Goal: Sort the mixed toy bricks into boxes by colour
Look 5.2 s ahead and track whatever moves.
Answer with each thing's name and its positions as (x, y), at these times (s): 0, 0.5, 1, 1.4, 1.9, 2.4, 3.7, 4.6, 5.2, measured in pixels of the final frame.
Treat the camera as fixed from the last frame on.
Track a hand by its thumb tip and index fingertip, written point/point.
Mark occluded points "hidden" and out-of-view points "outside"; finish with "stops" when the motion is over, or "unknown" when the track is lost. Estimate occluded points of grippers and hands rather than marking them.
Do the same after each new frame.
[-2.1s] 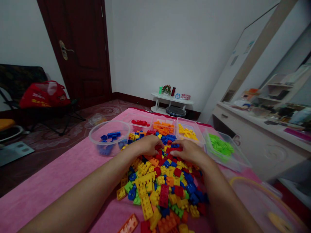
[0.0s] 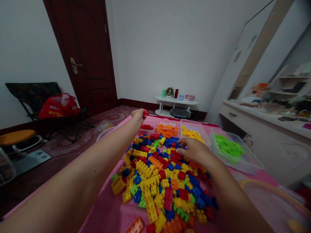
bunch of yellow bricks: (143, 168) (142, 170) (149, 167) (149, 170) (179, 134) hidden hidden hidden hidden
bunch of yellow bricks: hidden hidden hidden hidden hidden hidden (169, 171) outside hidden
right hand: (178, 149)/(178, 144) (150, 167)/(147, 157) (158, 170)/(151, 164) (160, 174)/(160, 172) (181, 134)/(184, 136) unknown

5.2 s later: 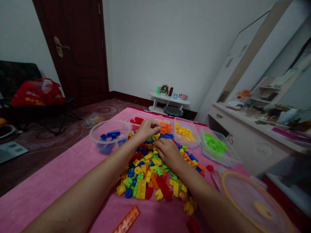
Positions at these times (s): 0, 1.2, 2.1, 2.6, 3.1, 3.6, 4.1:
bunch of yellow bricks: hidden hidden (174, 135) (195, 120) hidden hidden hidden
bunch of red bricks: hidden hidden hidden (170, 138) (170, 138) (169, 138) (164, 133)
left hand: (161, 129)/(162, 129) (163, 131)/(162, 130) (173, 129)/(178, 128) (163, 133)/(165, 132) (166, 146)/(170, 145) (163, 140)/(166, 139) (162, 125)/(166, 130)
right hand: (157, 147)/(153, 146) (179, 152)/(180, 154) (177, 125)/(171, 128) (199, 114)/(192, 116) (175, 139)/(172, 134) (175, 140)/(176, 138) (168, 129)/(169, 127)

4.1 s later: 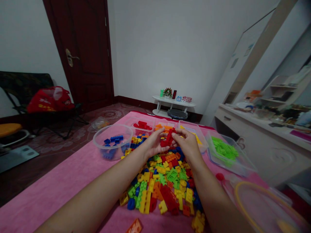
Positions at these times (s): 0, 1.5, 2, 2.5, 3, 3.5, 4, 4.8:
bunch of blue bricks: hidden hidden hidden hidden hidden (161, 137) (170, 140) hidden
right hand: (172, 134)/(173, 132) (181, 133)/(178, 131) (185, 158)/(181, 150) (182, 161)/(179, 154) (184, 158)/(181, 154) (183, 159)/(180, 156) (166, 142)/(167, 132) (175, 134)/(174, 133)

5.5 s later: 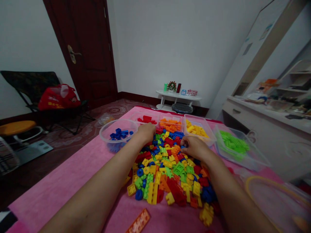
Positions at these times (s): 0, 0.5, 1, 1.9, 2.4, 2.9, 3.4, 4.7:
bunch of blue bricks: hidden hidden (164, 121) hidden hidden hidden (179, 133) hidden
left hand: (150, 137)/(154, 135) (153, 138)/(155, 134) (168, 126)/(165, 123) (166, 131)/(168, 127) (155, 157)/(158, 153) (155, 153)/(158, 151) (175, 133)/(175, 133) (132, 115)/(130, 115)
right hand: (184, 150)/(182, 146) (163, 150)/(159, 145) (161, 151)/(158, 146) (191, 142)/(188, 140) (185, 150)/(184, 149) (187, 152)/(185, 150) (180, 129)/(177, 126) (182, 126)/(178, 123)

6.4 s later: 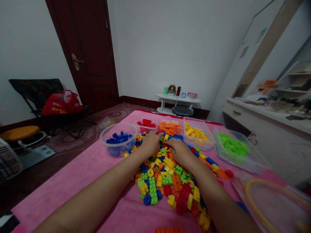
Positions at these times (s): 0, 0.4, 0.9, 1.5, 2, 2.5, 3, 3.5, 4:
bunch of red bricks: hidden (176, 141) (180, 148) (170, 134) (171, 135) (166, 142) hidden hidden hidden
left hand: (158, 141)/(163, 135) (159, 142)/(163, 141) (144, 149)/(149, 146) (167, 136)/(164, 140) (169, 130)/(171, 134) (166, 134)/(170, 134) (150, 104)/(147, 108) (163, 129)/(163, 130) (160, 127)/(162, 127)
right hand: (172, 149)/(164, 144) (175, 143)/(173, 140) (183, 150)/(174, 146) (174, 138)/(170, 129) (173, 136)/(171, 131) (169, 134)/(168, 125) (184, 124)/(182, 121) (164, 160)/(161, 156) outside/(156, 217)

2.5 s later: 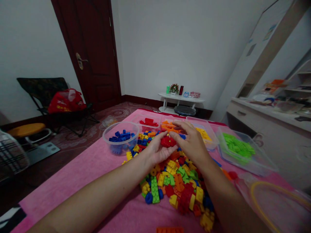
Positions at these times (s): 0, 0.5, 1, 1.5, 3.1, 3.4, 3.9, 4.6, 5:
bunch of red bricks: hidden (166, 158) (162, 156) hidden (176, 137) (176, 134) (183, 127) (184, 148) (183, 156)
left hand: (169, 133)/(172, 133) (152, 102)/(150, 106) (166, 128)/(166, 129) (162, 126)/(164, 126) (150, 143)/(152, 141) (157, 144)/(159, 142) (174, 135)/(172, 138) (172, 134)/(166, 140) (163, 164)/(167, 155)
right hand: (171, 133)/(171, 124) (187, 123)/(185, 120) (166, 159)/(163, 155) outside/(158, 216) (169, 140)/(171, 139) (171, 136)/(173, 136) (178, 130)/(178, 128) (181, 155)/(177, 150) (182, 163)/(185, 157)

